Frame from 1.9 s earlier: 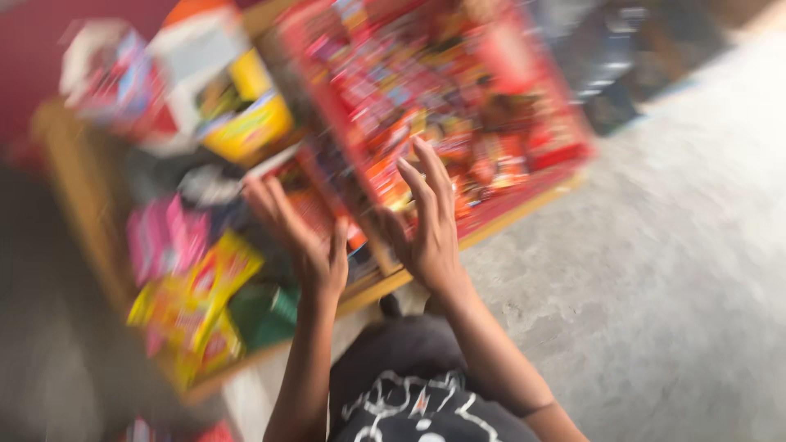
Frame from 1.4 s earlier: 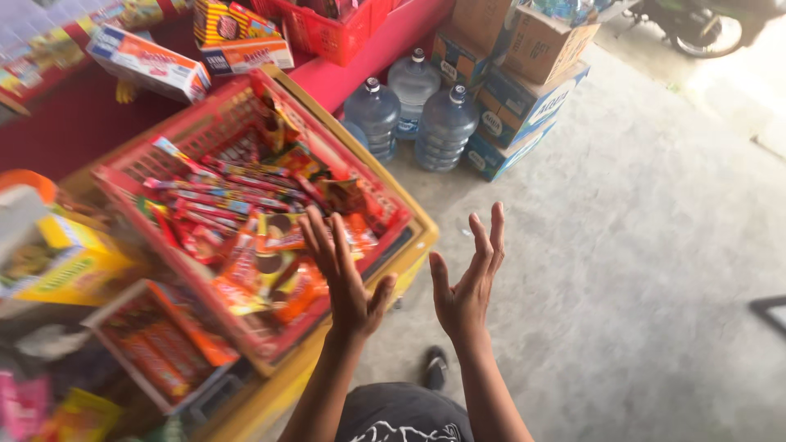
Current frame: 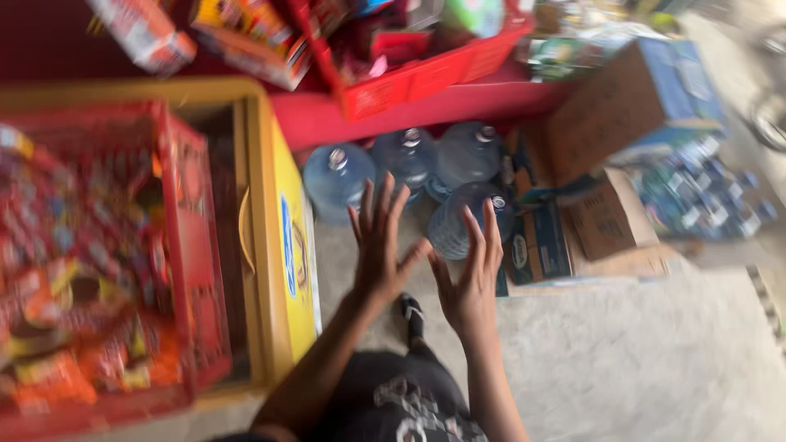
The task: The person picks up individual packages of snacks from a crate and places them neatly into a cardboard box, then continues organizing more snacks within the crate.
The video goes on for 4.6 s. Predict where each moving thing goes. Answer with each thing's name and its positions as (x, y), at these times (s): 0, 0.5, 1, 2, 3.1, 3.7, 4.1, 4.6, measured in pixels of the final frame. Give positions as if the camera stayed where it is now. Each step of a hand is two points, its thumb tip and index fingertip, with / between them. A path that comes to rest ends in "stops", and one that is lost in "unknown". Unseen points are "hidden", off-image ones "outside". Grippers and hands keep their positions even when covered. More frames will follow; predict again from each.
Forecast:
orange and white Better cardboard box: (141, 31) (141, 31) (141, 31) (110, 72) outside outside outside outside
left hand: (431, 243)/(401, 189) (323, 173)/(279, 148) (178, 72)/(120, 64) (184, 146)/(145, 143) outside outside outside outside
right hand: (428, 253)/(469, 212) (344, 169)/(351, 121) (256, 123)/(253, 73) (217, 141)/(228, 81) outside/(105, 436) outside outside outside

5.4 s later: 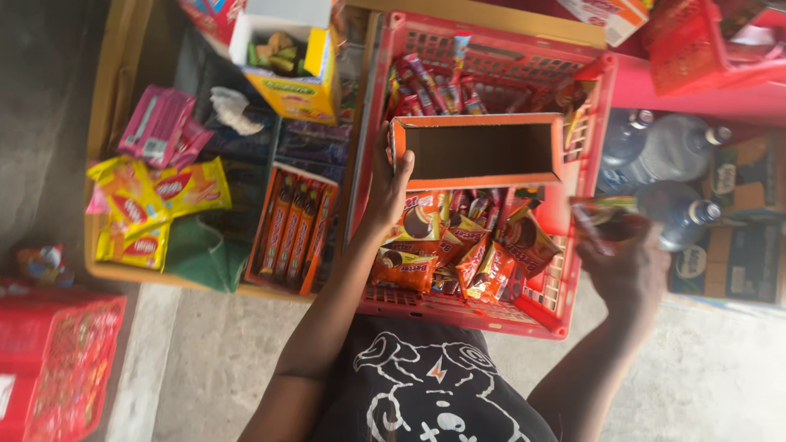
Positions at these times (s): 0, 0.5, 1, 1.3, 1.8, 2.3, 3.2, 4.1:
orange and white Better cardboard box: (476, 151) (475, 146) (471, 145) (471, 151) (470, 147) (477, 148) (481, 145) (486, 137)
orange Better snack packet: (608, 225) (513, 128) (478, 152) (491, 162) (491, 165) (508, 166) (470, 143) (512, 142)
left hand: (409, 151)/(387, 119) (432, 148)/(399, 107) (425, 146)/(398, 111) (422, 148)/(398, 115) (417, 142)/(392, 113) (459, 175)/(440, 123) (439, 165)/(422, 172) (435, 164)/(425, 166)
right hand: (575, 245)/(630, 218) (524, 137)/(544, 123) (499, 143)/(489, 139) (511, 148)/(508, 145) (506, 172)/(497, 163) (552, 168)/(528, 152) (469, 144)/(457, 131) (504, 141)/(504, 143)

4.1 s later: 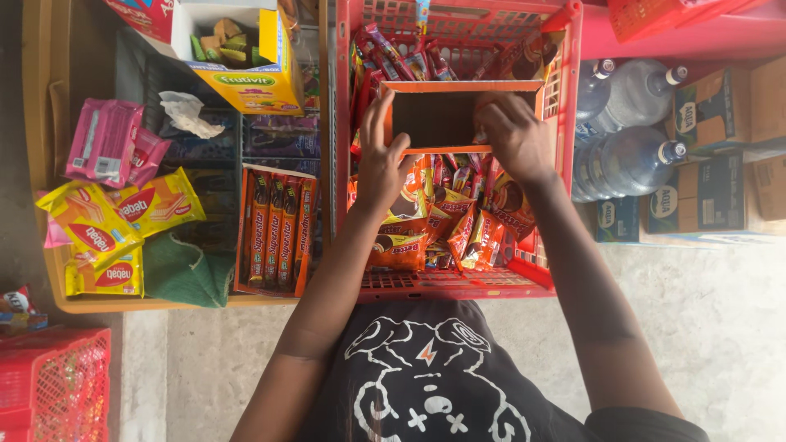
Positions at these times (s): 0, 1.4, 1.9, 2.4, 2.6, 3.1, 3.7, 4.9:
orange and white Better cardboard box: (462, 117) (450, 121) (455, 110) (440, 122) (454, 138) (439, 157) (441, 158) (441, 148)
orange Better snack packet: (489, 120) (487, 104) (504, 96) (492, 83) (494, 82) (464, 80) (460, 89) (451, 73)
left hand: (413, 149)/(403, 153) (427, 157)/(408, 159) (427, 156)/(408, 151) (440, 172)/(421, 171) (415, 146)/(389, 106) (420, 150)/(393, 101) (418, 145)/(393, 110) (416, 142)/(395, 112)
right hand: (481, 120)/(481, 122) (487, 102)/(502, 101) (518, 91)/(531, 90) (476, 104)/(502, 84) (483, 98)/(503, 67) (456, 87)/(493, 49) (463, 80)/(477, 72) (477, 97)/(512, 43)

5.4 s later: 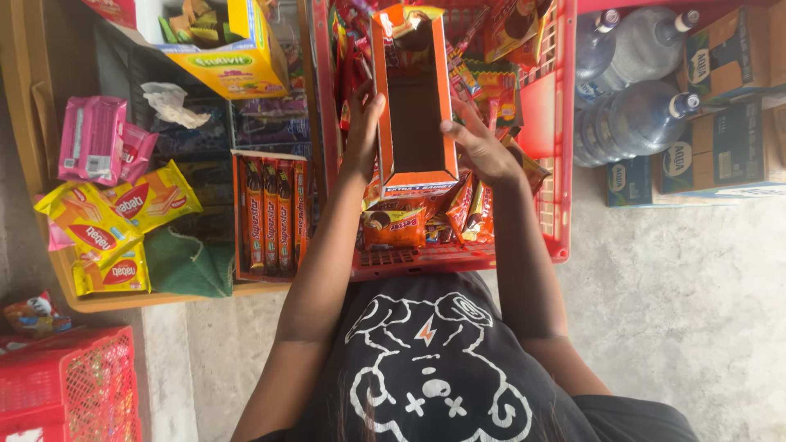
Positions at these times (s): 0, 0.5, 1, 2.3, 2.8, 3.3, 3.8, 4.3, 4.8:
orange and white Better cardboard box: (414, 104) (436, 77) (439, 87) (450, 83) (446, 96) (450, 100) (448, 102) (451, 112) (453, 111)
orange Better snack packet: (409, 27) (441, 24) hidden hidden (469, 34) (473, 35) (469, 31) hidden hidden
orange Better snack packet: (459, 206) (459, 206) (462, 219) (490, 14) (486, 32) (489, 49) (477, 55) (490, 83) (482, 81)
left hand: (377, 98)/(371, 82) (425, 136)/(399, 94) (419, 129)/(423, 108) (442, 153)/(420, 135) (423, 131)/(403, 93) (415, 129)/(410, 97) (428, 139)/(413, 95) (438, 145)/(413, 94) (450, 165)/(414, 92)
right hand: (445, 123)/(447, 101) (463, 98)/(468, 87) (459, 215)/(450, 199) (513, 21)/(521, 5) (497, 41)/(508, 23) (501, 57)/(504, 46) (470, 63)/(475, 37) (505, 85)/(501, 53) (496, 78)/(513, 66)

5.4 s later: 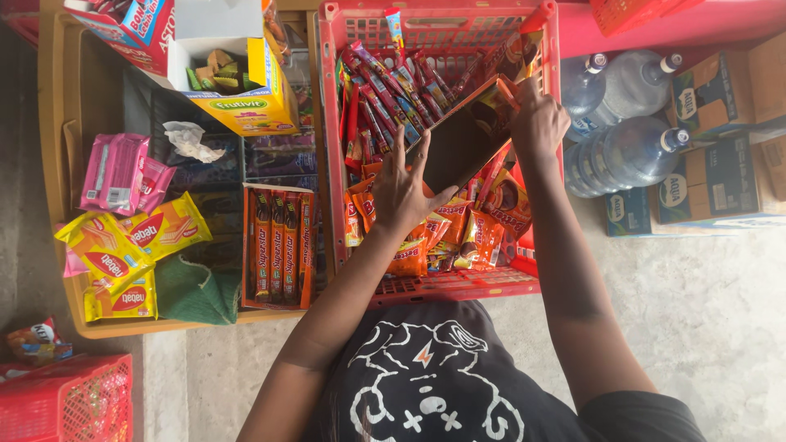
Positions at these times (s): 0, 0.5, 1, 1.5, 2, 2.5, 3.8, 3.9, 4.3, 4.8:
orange and white Better cardboard box: (462, 140) (465, 139) (448, 135) (448, 136) (449, 131) (437, 133) (438, 146) (438, 146) (439, 146) (446, 135)
orange Better snack packet: (494, 107) (497, 106) (466, 77) (455, 80) (449, 77) (434, 79) (442, 94) (442, 94) (452, 92) (455, 76)
orange Better snack packet: (507, 201) (507, 201) (507, 201) (510, 195) (512, 190) (514, 186) (553, 171) (566, 171) (527, 172) (498, 136)
left hand: (456, 188)/(423, 130) (439, 179)/(425, 132) (429, 169)/(426, 142) (434, 159)/(424, 148) (425, 139)/(413, 154) (432, 164)/(398, 160) (438, 121)/(427, 111) (416, 97)/(398, 75) (423, 93)/(448, 41) (424, 76)/(432, 40)
right hand: (504, 101)/(524, 95) (513, 127)/(536, 89) (479, 73)/(488, 59) (464, 132)/(484, 135) (474, 126)/(485, 128) (511, 188)/(517, 168) (512, 158)/(516, 162) (516, 160)/(518, 155) (462, 161)/(466, 152) (455, 154)/(460, 151)

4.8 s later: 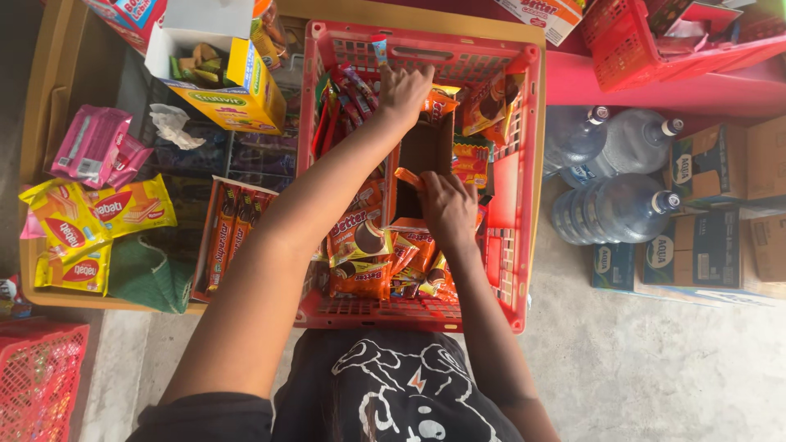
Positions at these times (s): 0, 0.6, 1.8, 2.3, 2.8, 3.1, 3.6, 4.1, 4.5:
orange and white Better cardboard box: (422, 160) (417, 164) (407, 161) (405, 158) (408, 159) (412, 163) (405, 157) (398, 145) (398, 145)
orange Better snack packet: (437, 104) (422, 100) (411, 94) stops
orange Better snack packet: (415, 182) (410, 134) (410, 115) (406, 112) (405, 108) (415, 120) (410, 114) (403, 118) (403, 118)
orange Better snack packet: (440, 280) (440, 280) (440, 280) (440, 280) (440, 280) (440, 280) (440, 271) (443, 185) (410, 178)
left hand: (408, 100)/(419, 67) (427, 84)/(409, 55) (377, 174)/(378, 132) (376, 177)/(377, 132) (377, 180)/(380, 133) (396, 176)/(373, 135) (390, 186)/(374, 147) (398, 176)/(414, 156) (406, 184)/(400, 149)
right hand: (418, 182)/(424, 179) (423, 135)/(419, 121) (423, 117)/(420, 99) (419, 111)/(426, 107) (424, 109)/(425, 98) (461, 127)/(489, 103) (441, 253)/(439, 235) (487, 204)/(474, 190) (443, 182)/(451, 154)

